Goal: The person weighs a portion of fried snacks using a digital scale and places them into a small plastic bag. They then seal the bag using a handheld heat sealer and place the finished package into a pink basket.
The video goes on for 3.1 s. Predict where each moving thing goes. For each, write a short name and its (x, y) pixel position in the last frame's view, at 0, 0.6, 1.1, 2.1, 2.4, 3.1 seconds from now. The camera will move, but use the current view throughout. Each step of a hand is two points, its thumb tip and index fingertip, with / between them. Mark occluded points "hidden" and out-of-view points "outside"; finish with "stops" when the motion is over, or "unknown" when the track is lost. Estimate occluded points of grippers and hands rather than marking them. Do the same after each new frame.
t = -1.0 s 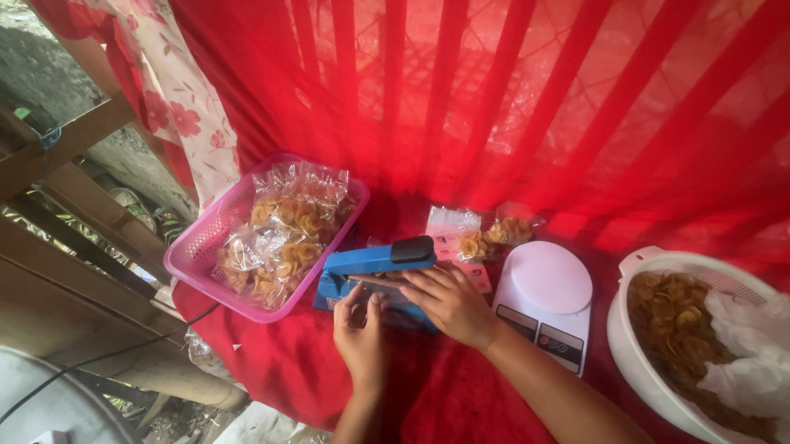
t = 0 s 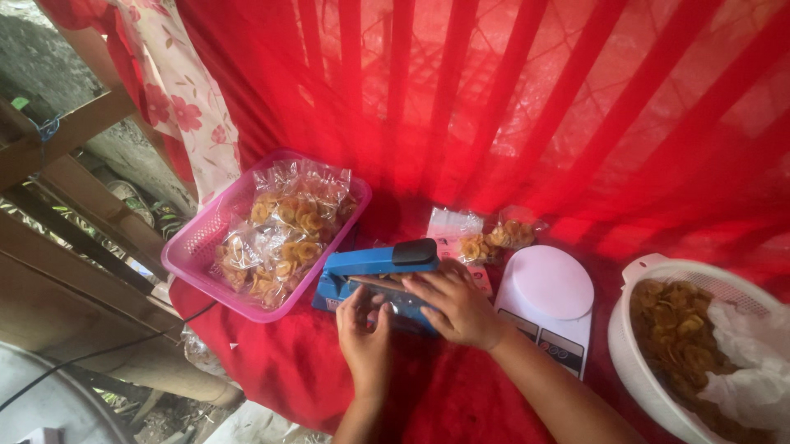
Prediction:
right hand: (421, 309)/(404, 279) (423, 305)/(404, 278) (394, 300)/(371, 274) (413, 301)/(394, 274) (421, 304)/(404, 275) (398, 301)/(378, 276)

